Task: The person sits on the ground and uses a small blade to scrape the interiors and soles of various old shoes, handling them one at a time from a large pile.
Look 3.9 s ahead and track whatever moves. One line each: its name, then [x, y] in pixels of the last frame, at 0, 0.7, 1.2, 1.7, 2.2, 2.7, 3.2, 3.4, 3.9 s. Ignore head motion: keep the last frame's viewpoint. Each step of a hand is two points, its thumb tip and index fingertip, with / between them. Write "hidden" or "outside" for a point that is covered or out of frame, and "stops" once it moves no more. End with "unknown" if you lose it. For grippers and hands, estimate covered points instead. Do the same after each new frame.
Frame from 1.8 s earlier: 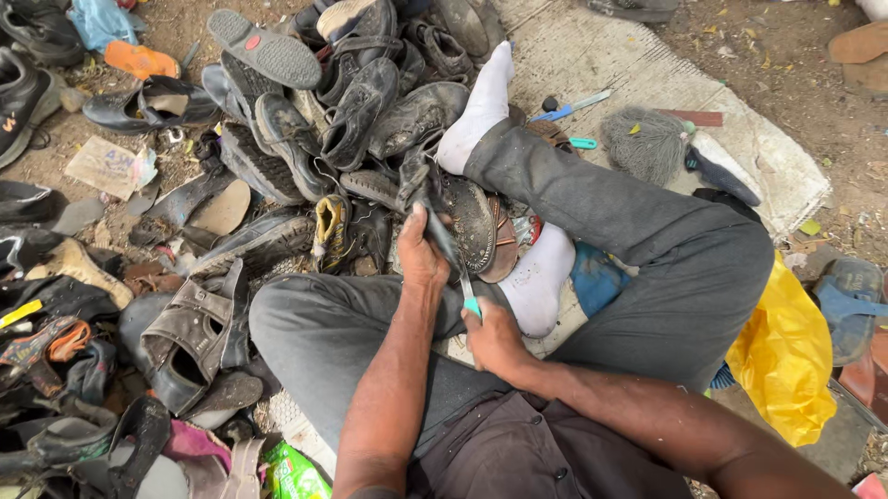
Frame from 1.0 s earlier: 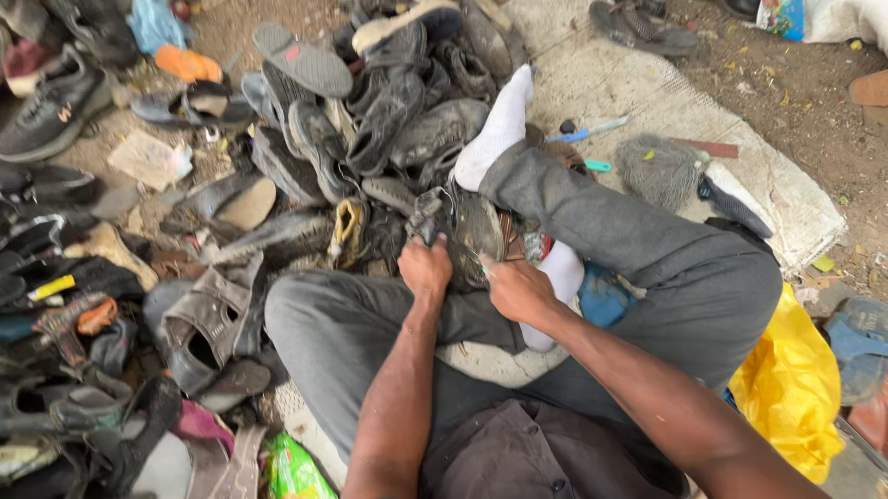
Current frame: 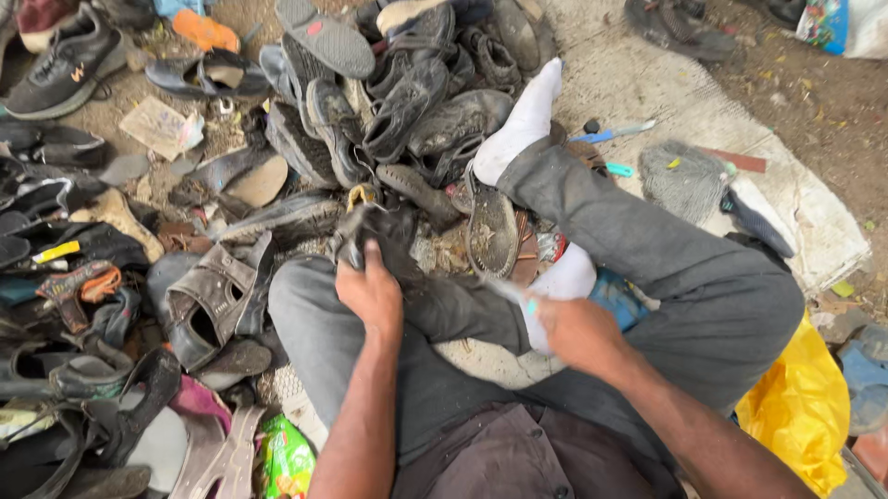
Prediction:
knife with teal handle: [522, 299] [540, 245] outside [514, 214] [533, 226] [503, 272] [508, 285] [515, 285] [514, 262]
worn dark shoe sole: [491, 229] [491, 235] outside hidden hidden hidden hidden hidden hidden
black shoe upper: [375, 238] [364, 232] [369, 228] [46, 389] hidden hidden hidden hidden hidden
reddish-brown sandal sole: [524, 252] [524, 252] [524, 252] [500, 239] [498, 239] [466, 249] [448, 201] [452, 196] [463, 204]
striped brown sandal strap: hidden hidden [494, 244] [494, 244] [487, 242] [441, 238] hidden hidden hidden
left hand: [375, 244]/[370, 237] [387, 236]/[388, 242] [391, 225]/[376, 234] [176, 348]/[176, 340] [479, 238]/[463, 227] [463, 271]/[451, 252] [466, 235]/[458, 199] [471, 217]/[460, 204] [477, 219]/[466, 217]
right hand: [540, 315]/[521, 292] [512, 266]/[512, 265] [630, 98]/[633, 97] [509, 223]/[515, 214] [513, 245]/[519, 242] [483, 289]/[480, 288] [505, 293]/[497, 296] [521, 294]/[509, 290] [519, 278]/[517, 262]

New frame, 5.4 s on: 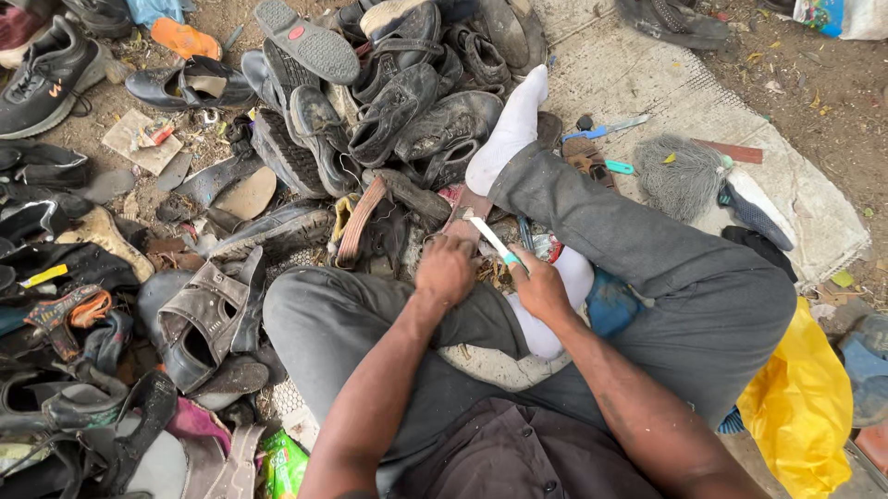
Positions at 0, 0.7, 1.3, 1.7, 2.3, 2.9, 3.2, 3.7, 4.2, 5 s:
knife with teal handle: [502, 251] [491, 298] [446, 278] [435, 260] [477, 266] [456, 300] [467, 250] [460, 272] [455, 296] [497, 245]
reddish-brown sandal sole: [466, 222] [462, 237] [461, 238] [463, 238] [470, 240] [461, 242] [466, 231] [459, 228] [458, 242] [491, 209]
left hand: [468, 257]/[462, 243] [438, 244]/[438, 247] [380, 226]/[403, 239] [376, 225]/[400, 239] [438, 247]/[429, 252] [428, 266]/[424, 266] [437, 248]/[441, 249] [427, 234]/[435, 248] [364, 226]/[374, 233] [470, 249]/[466, 246]
right hand: [511, 263]/[511, 246] [496, 304]/[493, 289] [461, 285]/[452, 262] [452, 290]/[445, 261] [481, 279]/[478, 256] [473, 308]/[458, 281] [476, 270]/[472, 250] [475, 297]/[469, 279] [465, 315]/[461, 290] [503, 272]/[499, 245]

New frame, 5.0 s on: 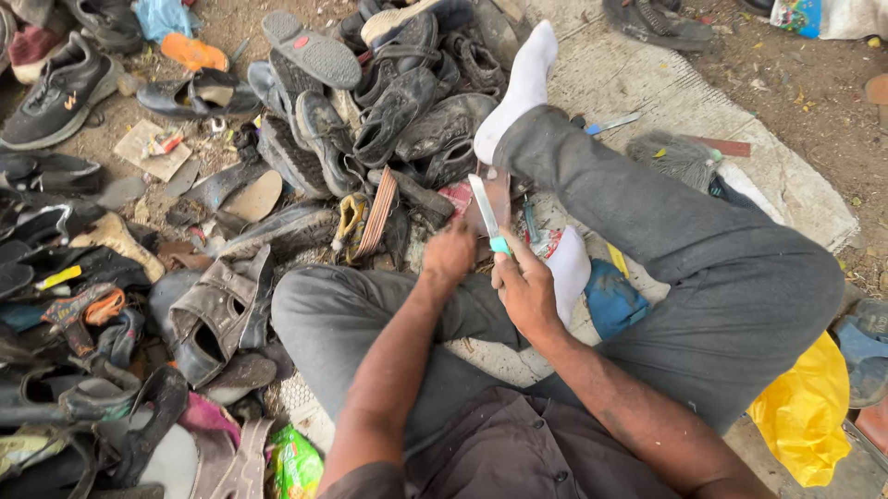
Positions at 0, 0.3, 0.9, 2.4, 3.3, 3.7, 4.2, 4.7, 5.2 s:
knife with teal handle: [494, 233] [509, 243] [491, 226] [495, 295] [504, 233] [517, 230] [553, 225] [533, 223] [509, 189]
reddish-brown sandal sole: [488, 201] [492, 201] [496, 185] [488, 199] [488, 199] [488, 199] [500, 195] hidden hidden
striped brown sandal strap: [376, 213] [376, 213] [376, 213] [379, 191] [398, 201] hidden hidden hidden hidden
dusty grey-brown sandal sole: hidden hidden hidden hidden hidden hidden hidden [490, 191] [504, 207]
left hand: [469, 241]/[465, 239] [471, 231]/[469, 223] [476, 222]/[473, 216] [379, 190]/[384, 199] [408, 221]/[403, 220] [278, 282]/[277, 281] [486, 214]/[478, 231] [283, 376]/[286, 369] [178, 430]/[163, 417]
right hand: [501, 260]/[497, 233] [517, 251]/[515, 234] [497, 243]/[496, 239] [509, 301]/[503, 293] [512, 251]/[507, 227] [510, 247]/[521, 238] [536, 238]/[547, 236] [516, 240]/[530, 241] [490, 206]/[501, 202]

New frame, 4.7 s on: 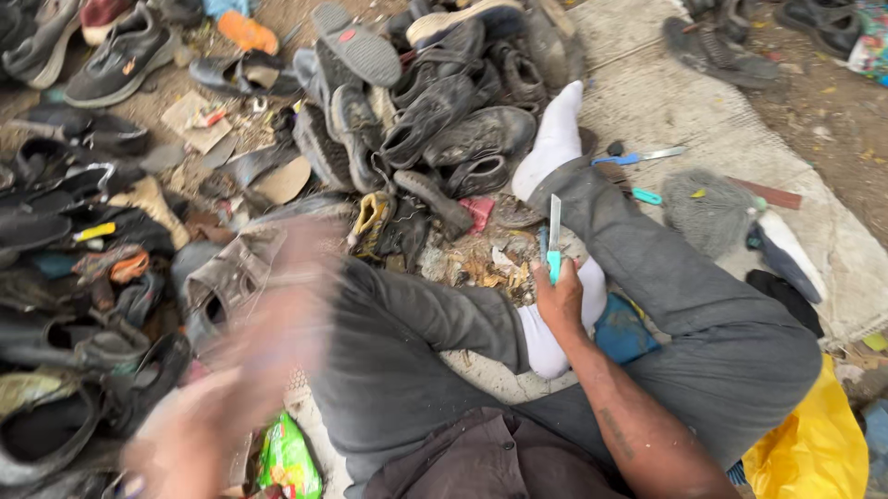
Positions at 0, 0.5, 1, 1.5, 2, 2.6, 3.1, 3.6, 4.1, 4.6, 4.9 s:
knife with teal handle: [554, 251] [537, 214] [516, 259] [544, 257] [553, 215] [551, 229] [537, 238] [530, 284] [524, 310] [516, 322] [521, 301]
dusty grey-brown sandal sole: [516, 212] [528, 230] [511, 235] [512, 222] [519, 222] [514, 227] [510, 230] [508, 233] [508, 233] [519, 241] [523, 234]
grey-brown sandal upper: [516, 212] [512, 225] [508, 238] [508, 218] [515, 212] [511, 214] [507, 219] [506, 219] [507, 220] [508, 233] [501, 215]
left hand: [283, 354]/[288, 349] [180, 385]/[170, 371] [461, 276]/[459, 263] [530, 233]/[521, 213] [528, 223]/[517, 225] [525, 225]/[516, 228] [524, 229]/[516, 230] [521, 225]/[513, 227] [519, 223]/[511, 224] [503, 209]/[498, 216] [491, 197]/[491, 204]
right hand: [534, 265]/[549, 268] [515, 227]/[527, 225] [495, 278]/[506, 274] [547, 270]/[544, 279] [562, 224]/[564, 219] [558, 236]/[559, 239] [547, 253]/[550, 260] [539, 286]/[539, 285] [528, 320]/[533, 313] [517, 328]/[519, 326] [526, 315]/[529, 314]

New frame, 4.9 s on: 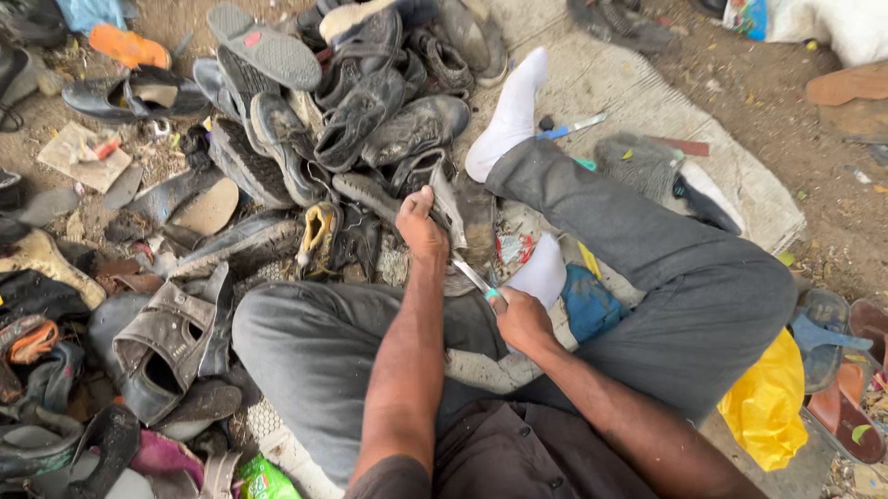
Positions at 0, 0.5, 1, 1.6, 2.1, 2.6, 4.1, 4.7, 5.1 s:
knife with teal handle: [484, 287] [506, 221] [490, 200] [486, 205] [486, 222] [483, 239] [537, 250] [530, 223] [528, 223]
dusty grey-brown sandal sole: [473, 222] [478, 233] [481, 226] [482, 238] [474, 233] [479, 227] [483, 241] [488, 226] [401, 286]
grey-brown sandal upper: [448, 208] [444, 224] [448, 231] [454, 244] [448, 239] [441, 242] [254, 261] [154, 357] [70, 437]
left hand: [433, 191]/[434, 199] [405, 189]/[420, 217] [427, 194]/[439, 214] [452, 213]/[452, 226] [437, 209]/[451, 219] [427, 213]/[432, 230] [204, 239]/[222, 236] [477, 229]/[462, 243] [358, 317]/[363, 304]
right hand: [492, 300]/[495, 298] [517, 238]/[511, 218] [499, 209]/[492, 198] [498, 215]/[491, 208] [500, 232]/[493, 222] [496, 248]/[490, 238] [541, 274]/[533, 261] [516, 236]/[530, 235] [512, 236]/[522, 245]

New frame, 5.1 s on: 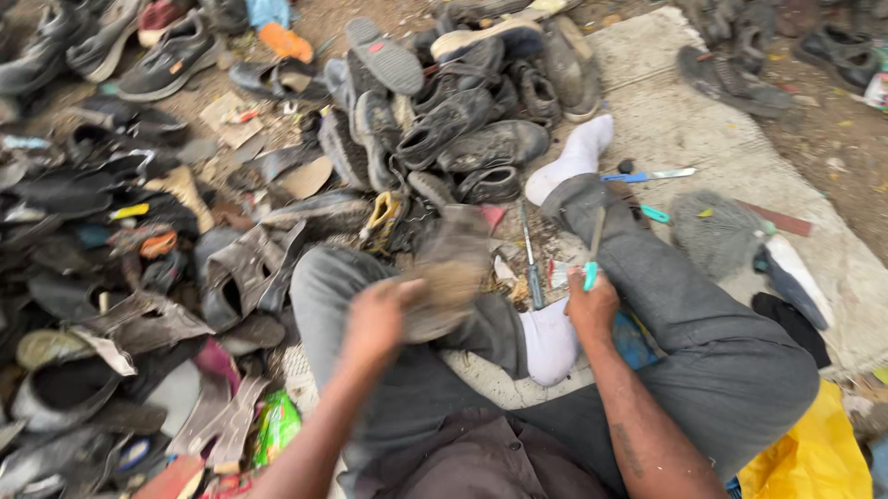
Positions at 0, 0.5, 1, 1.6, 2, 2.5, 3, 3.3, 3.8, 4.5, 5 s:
knife with teal handle: [592, 262] [595, 255] [594, 258] [602, 252] [571, 266] [544, 252] [528, 233] [537, 254] [531, 255] [523, 259] [526, 252]
dusty grey-brown sandal sole: [447, 274] [17, 484] hidden hidden hidden hidden hidden hidden hidden hidden hidden
dark sandal with dusty sole: [433, 191] [433, 191] [447, 190] [514, 233] [518, 212] stops
left hand: [403, 292]/[411, 283] [138, 366]/[129, 350] [476, 204]/[447, 213] [506, 255]/[499, 230] [506, 232]/[511, 218] [523, 232]/[510, 223] [516, 229]/[512, 224] [516, 230]/[514, 225] [516, 228]/[513, 223] [517, 223]/[516, 218] [516, 216]/[516, 210]
right hand: [571, 269]/[580, 282] [574, 264]/[579, 281] [579, 262]/[578, 280] [586, 258]/[581, 274] [571, 268]/[574, 275] [549, 266]/[553, 247] [534, 236]/[533, 224] [543, 268]/[543, 244] [534, 264]/[533, 251] [524, 264]/[522, 258] [511, 264]/[512, 255]

